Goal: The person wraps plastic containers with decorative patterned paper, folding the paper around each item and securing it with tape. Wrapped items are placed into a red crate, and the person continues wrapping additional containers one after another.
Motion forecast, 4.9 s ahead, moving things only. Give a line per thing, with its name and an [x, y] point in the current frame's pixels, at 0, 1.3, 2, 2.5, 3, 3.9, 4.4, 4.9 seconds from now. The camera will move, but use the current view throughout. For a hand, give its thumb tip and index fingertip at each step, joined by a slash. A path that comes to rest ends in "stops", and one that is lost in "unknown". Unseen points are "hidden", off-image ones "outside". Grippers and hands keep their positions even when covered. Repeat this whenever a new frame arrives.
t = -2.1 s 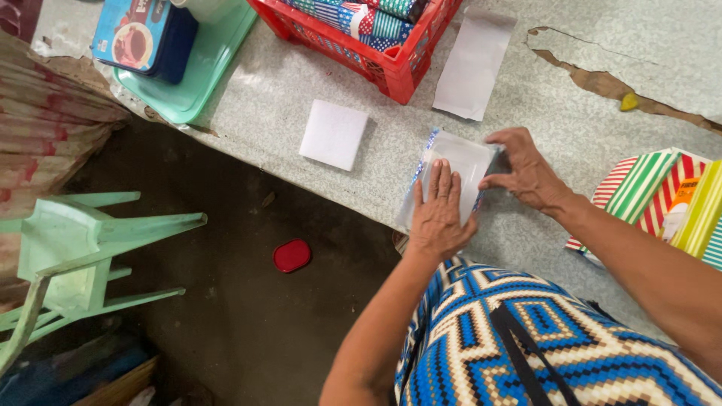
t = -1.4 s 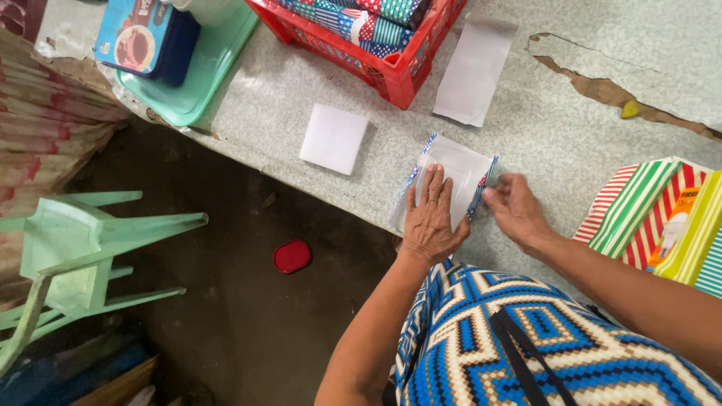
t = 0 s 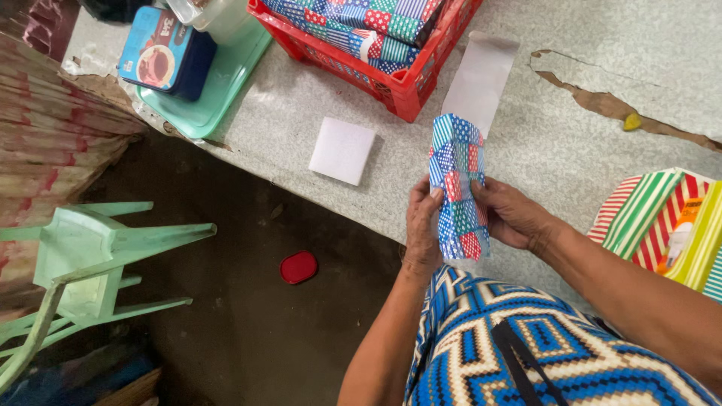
clear container in patchwork paper: [459, 187] outside outside outside outside outside outside outside
left hand: [434, 190]/[432, 171] outside outside outside outside outside outside outside
right hand: [473, 181]/[454, 183] outside unknown

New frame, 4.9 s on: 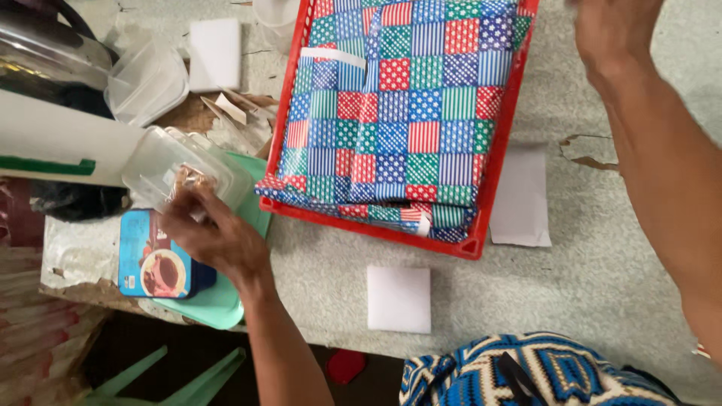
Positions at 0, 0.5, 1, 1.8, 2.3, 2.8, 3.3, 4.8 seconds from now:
white square block: [398, 299] [438, 301] [512, 297] [511, 286] [513, 287] [521, 295] [524, 298] [544, 284]
patchwork wrapping paper strip: [521, 195] [536, 195] [529, 252] [502, 269] [502, 269] [508, 273] [512, 278] [530, 273]
left hand: [207, 194]/[195, 195] [446, 318]/[403, 299] [519, 316]/[481, 302] [505, 314]/[483, 307] [510, 316]/[487, 308] [537, 311]/[535, 287] [531, 300]/[534, 271] [527, 286]/[508, 271]
right hand: outside [565, 178]/[562, 156] [604, 341]/[579, 328] [597, 354]/[556, 350] [586, 387]/[558, 346] [578, 351]/[551, 339] [579, 377]/[554, 355] [577, 299]/[568, 294]

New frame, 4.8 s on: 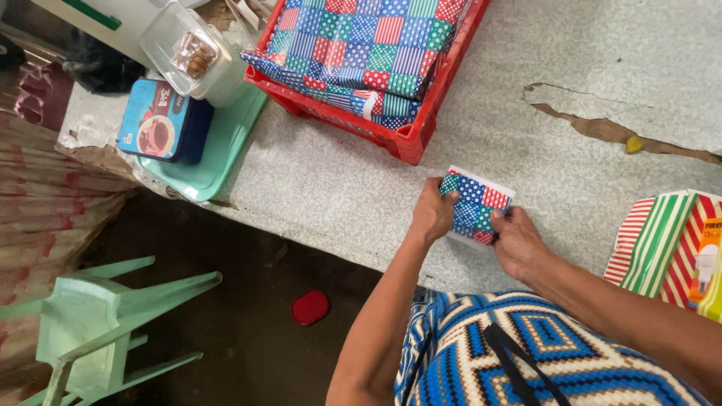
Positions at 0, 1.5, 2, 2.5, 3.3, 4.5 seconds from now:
white square block: [477, 206] [483, 82] outside outside outside hidden
patchwork wrapping paper strip: [475, 209] [482, 92] outside outside outside hidden
left hand: [454, 190]/[443, 179] [444, 72]/[442, 76] outside outside outside outside
right hand: [495, 210]/[491, 207] [520, 50]/[499, 53] outside outside outside outside

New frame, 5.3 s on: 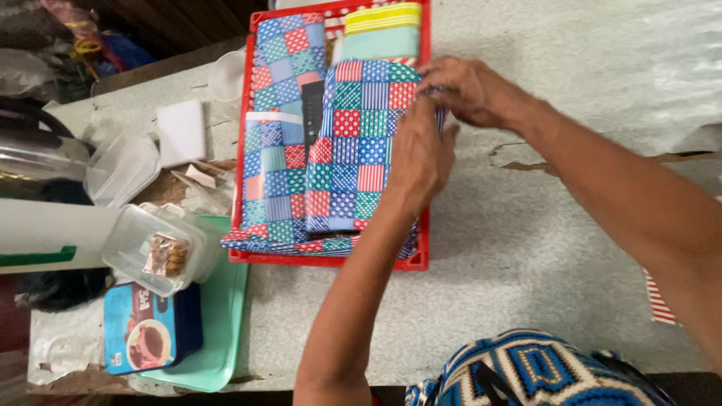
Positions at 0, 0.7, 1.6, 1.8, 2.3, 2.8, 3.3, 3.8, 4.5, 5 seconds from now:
white box in striped paper: hidden hidden outside outside outside [685, 265] [545, 292] [520, 275] [522, 285] [518, 285]
large patchwork-wrapped package: [363, 144] [356, 151] [362, 165] stops
left hand: [456, 130]/[440, 100] [416, 166]/[384, 143] [559, 163]/[541, 134] [650, 183]/[640, 150] outside [630, 271]/[621, 245] [530, 293]/[504, 280] [508, 287]/[475, 273] [512, 288]/[505, 280] [504, 281]/[499, 274]
right hand: [424, 104]/[419, 89] [423, 132]/[427, 92] outside outside outside outside/[681, 259] [573, 273]/[550, 270] [548, 275]/[542, 242] [537, 285]/[523, 267] [538, 288]/[523, 267]

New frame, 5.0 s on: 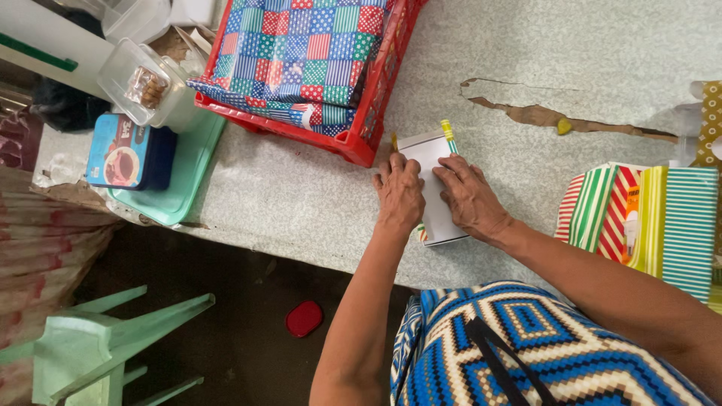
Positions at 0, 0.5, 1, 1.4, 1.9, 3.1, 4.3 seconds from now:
left hand: [419, 183]/[417, 174] [414, 184]/[417, 176] [416, 183]/[420, 177] [409, 184]/[410, 178] [371, 188]/[372, 183] [475, 215]/[438, 180] [482, 218]/[440, 177]
right hand: [446, 196]/[438, 171] [446, 196]/[438, 169] [445, 193]/[437, 169] [446, 194]/[438, 168] [445, 192]/[438, 167] [484, 160]/[479, 144] [459, 174]/[457, 163]

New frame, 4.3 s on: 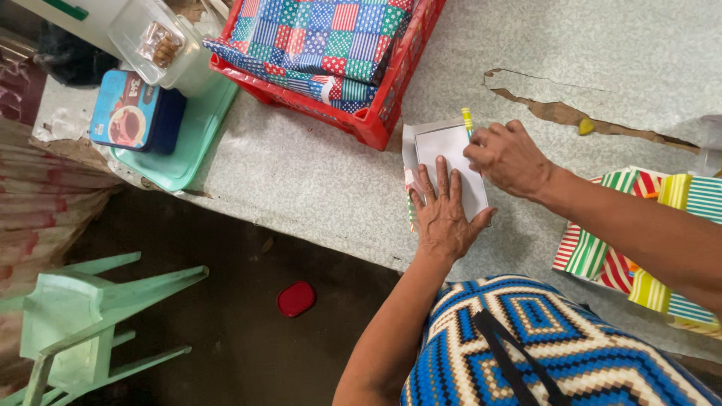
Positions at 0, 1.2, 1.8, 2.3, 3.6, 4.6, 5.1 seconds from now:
right hand: [472, 168]/[471, 156] [472, 164]/[473, 162] [478, 142]/[475, 142] [478, 168]/[478, 165] [482, 165]/[488, 156] [472, 177]/[475, 164] [488, 167]/[494, 157]

